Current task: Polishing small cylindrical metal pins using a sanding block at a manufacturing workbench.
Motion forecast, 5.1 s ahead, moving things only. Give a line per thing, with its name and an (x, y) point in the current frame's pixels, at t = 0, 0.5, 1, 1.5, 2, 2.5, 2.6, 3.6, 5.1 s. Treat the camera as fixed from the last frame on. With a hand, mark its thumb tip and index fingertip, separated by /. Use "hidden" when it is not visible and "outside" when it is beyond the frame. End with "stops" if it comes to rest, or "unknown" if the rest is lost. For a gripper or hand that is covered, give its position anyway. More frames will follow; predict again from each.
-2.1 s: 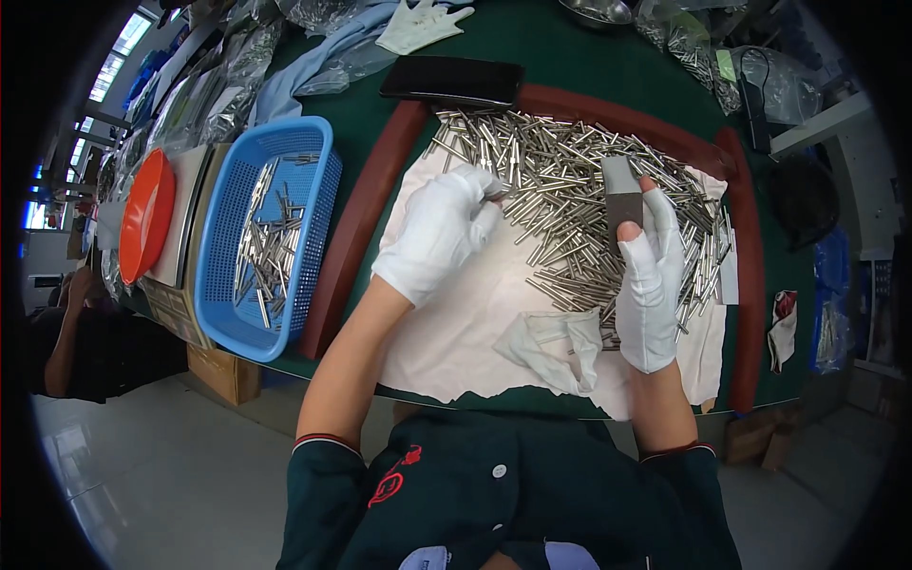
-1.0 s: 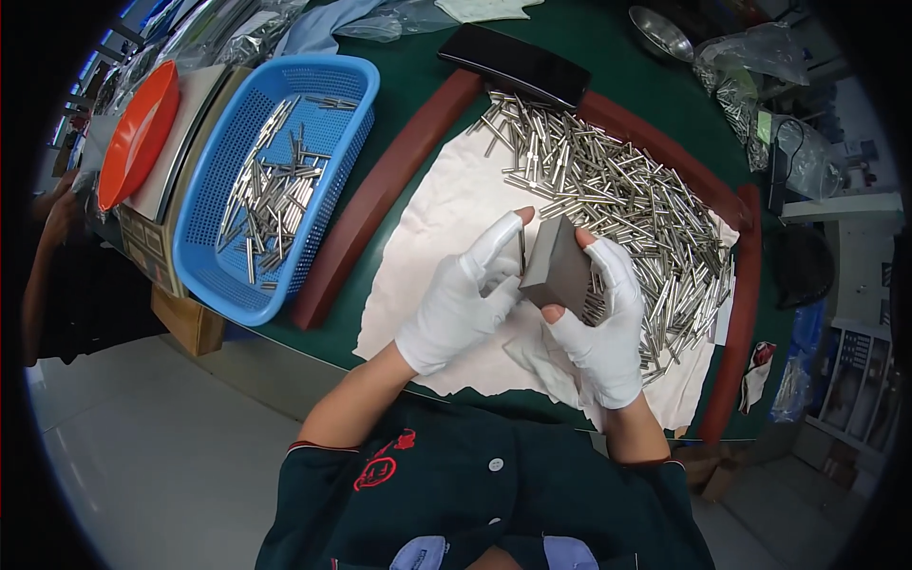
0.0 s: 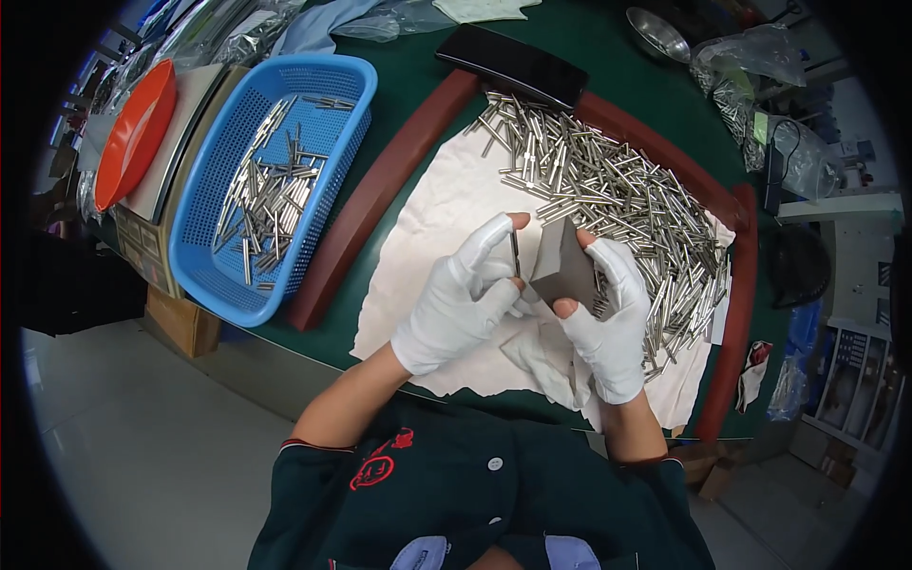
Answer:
small cylindrical metal pin: (516, 254) (525, 266) (524, 260) (525, 261) (525, 262) (529, 271) stops
left hand: (505, 287)/(516, 217) (506, 288)/(529, 227) (511, 296)/(527, 229) (517, 299)/(529, 228) (513, 298)/(525, 229) (513, 305)/(537, 234) stops
right hand: (542, 304)/(576, 237) (533, 302)/(573, 239) (535, 308)/(571, 247) (541, 303)/(577, 248) (543, 301)/(566, 254) (554, 298)/(576, 252) (549, 303)/(571, 255) (545, 303)/(568, 260) (546, 301)/(578, 255)

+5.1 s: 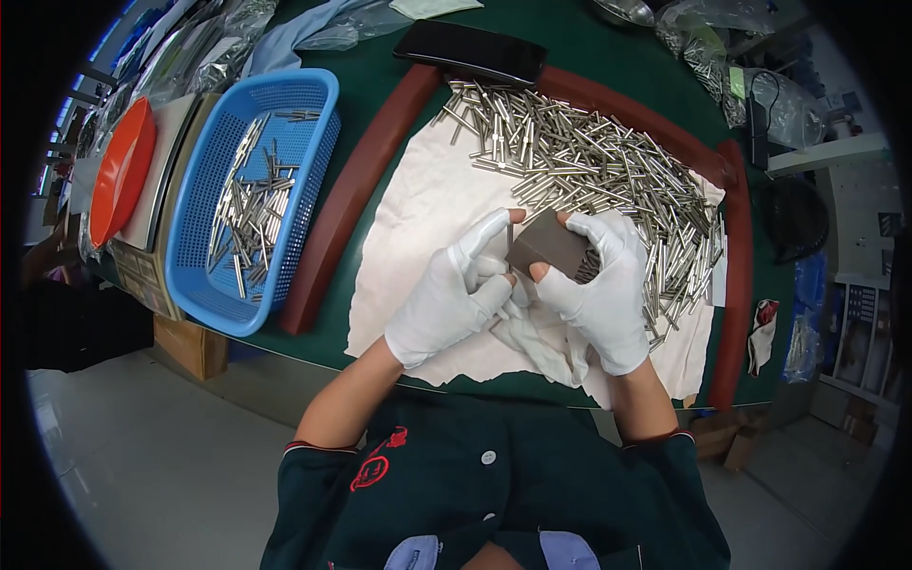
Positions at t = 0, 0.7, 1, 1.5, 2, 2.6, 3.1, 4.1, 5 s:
gray sanding block: (547, 245) (559, 239) (543, 242) (540, 243) (562, 229) (534, 249) (546, 246) (538, 244) (517, 273)
small cylindrical metal pin: (510, 248) (505, 242) (504, 244) (500, 241) (497, 232) (504, 240) (507, 248) (507, 229) (488, 238)
left hand: (496, 284)/(515, 212) (501, 278)/(501, 207) (501, 277)/(496, 207) (495, 275)/(499, 208) (497, 267)/(489, 195) (497, 275)/(503, 204) (496, 276)/(506, 209) (473, 242)/(481, 226) (462, 219)/(463, 210)
right hand: (530, 276)/(560, 226) (540, 264)/(574, 220) (521, 273)/(555, 223) (512, 282)/(555, 223) (543, 253)/(580, 210) (520, 281)/(553, 225) (529, 275)/(563, 223) (530, 281)/(553, 203) (513, 316)/(503, 241)

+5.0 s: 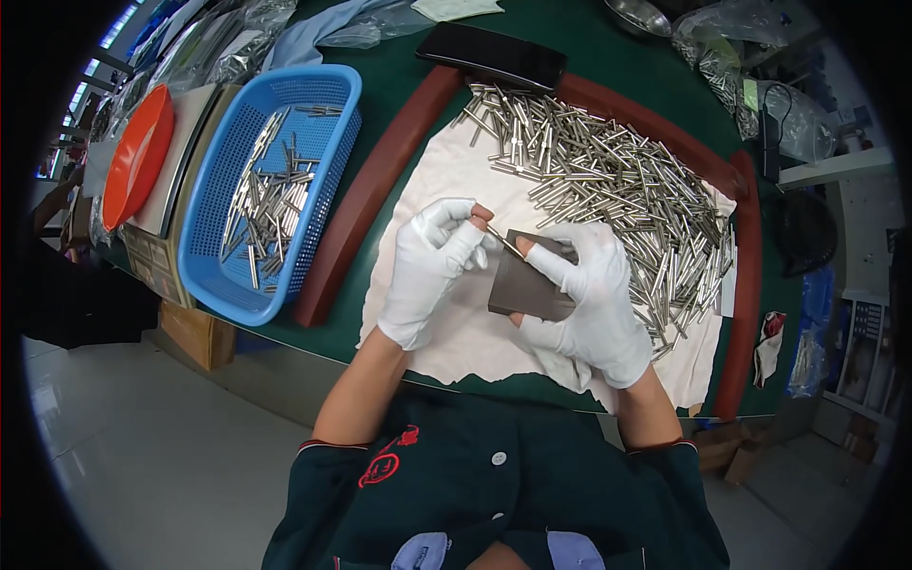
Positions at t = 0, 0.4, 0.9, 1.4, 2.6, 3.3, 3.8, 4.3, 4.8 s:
gray sanding block: (530, 276) (562, 259) (566, 248) (568, 245) (548, 255) (547, 259) (548, 256) (550, 248) (565, 242)
small cylindrical metal pin: (503, 241) (471, 220) (454, 218) (454, 206) (517, 240) (518, 247) stops
left hand: (478, 221)/(479, 212) (437, 192)/(446, 203) (429, 199)/(441, 199) (451, 207)/(454, 182) (500, 263)/(520, 197) (503, 276)/(526, 215) (508, 279)/(527, 218) (508, 278)/(520, 222) (517, 277)/(516, 208)
right hand: (525, 319)/(518, 244) (553, 305)/(560, 228) (556, 293)/(572, 219) (558, 289)/(575, 216) (535, 297)/(552, 223) (532, 296)/(554, 225) (530, 295)/(555, 227) (523, 290)/(560, 225) (547, 265)/(575, 219)

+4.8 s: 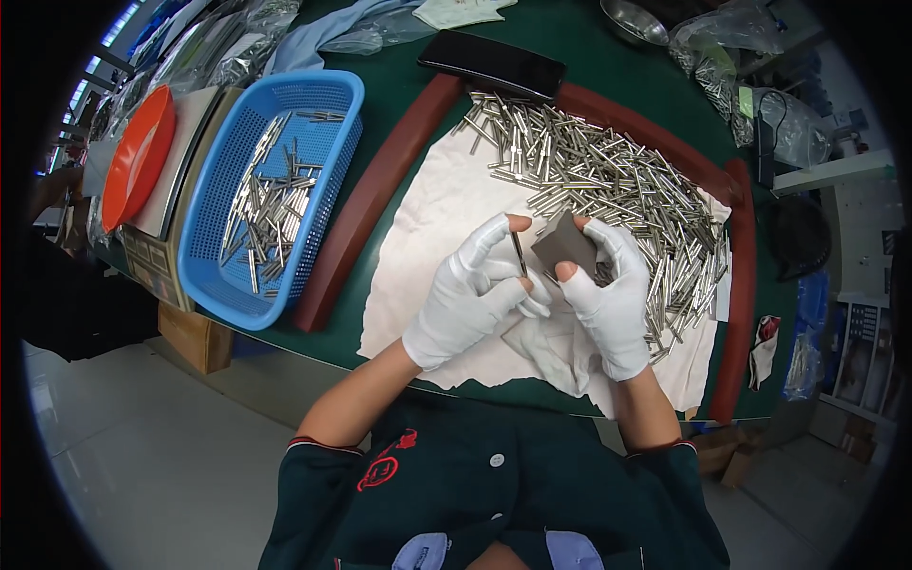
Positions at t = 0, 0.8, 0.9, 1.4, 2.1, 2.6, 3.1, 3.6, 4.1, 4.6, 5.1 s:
gray sanding block: (563, 249) (562, 248) (554, 259) (547, 263) (557, 258) (568, 254) (556, 259) (551, 266) (555, 262) (571, 247) (544, 263)
right hand: (545, 271)/(573, 227) (542, 275)/(563, 232) (543, 278)/(562, 235) (540, 283)/(563, 237) (542, 288)/(563, 236) (554, 277)/(576, 232) (540, 285)/(557, 238) (539, 291)/(560, 242) (540, 287)/(563, 240) (556, 264)/(582, 230) (534, 287)/(559, 239)

